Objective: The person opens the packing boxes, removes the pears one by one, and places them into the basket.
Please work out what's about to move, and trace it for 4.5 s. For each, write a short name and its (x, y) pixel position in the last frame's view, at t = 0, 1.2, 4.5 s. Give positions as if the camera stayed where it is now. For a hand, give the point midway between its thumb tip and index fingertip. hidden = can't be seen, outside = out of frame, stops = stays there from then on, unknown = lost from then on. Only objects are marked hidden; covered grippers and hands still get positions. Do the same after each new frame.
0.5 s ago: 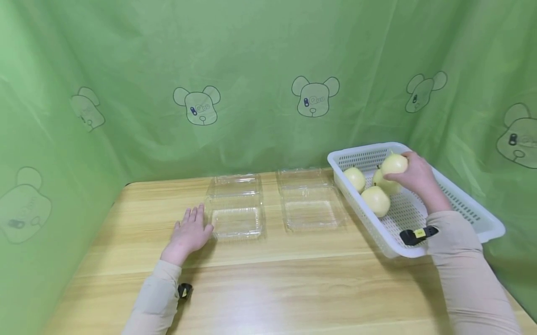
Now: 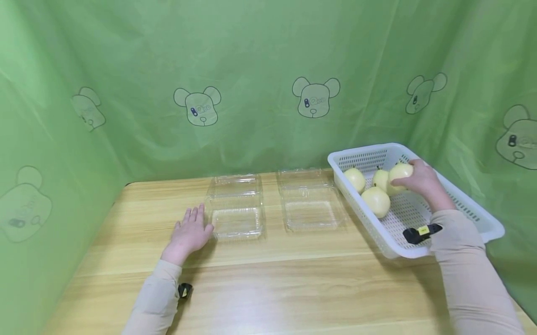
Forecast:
pale yellow pear: (401, 175) (407, 192) (406, 199)
right hand: (414, 170) (413, 188) (422, 180)

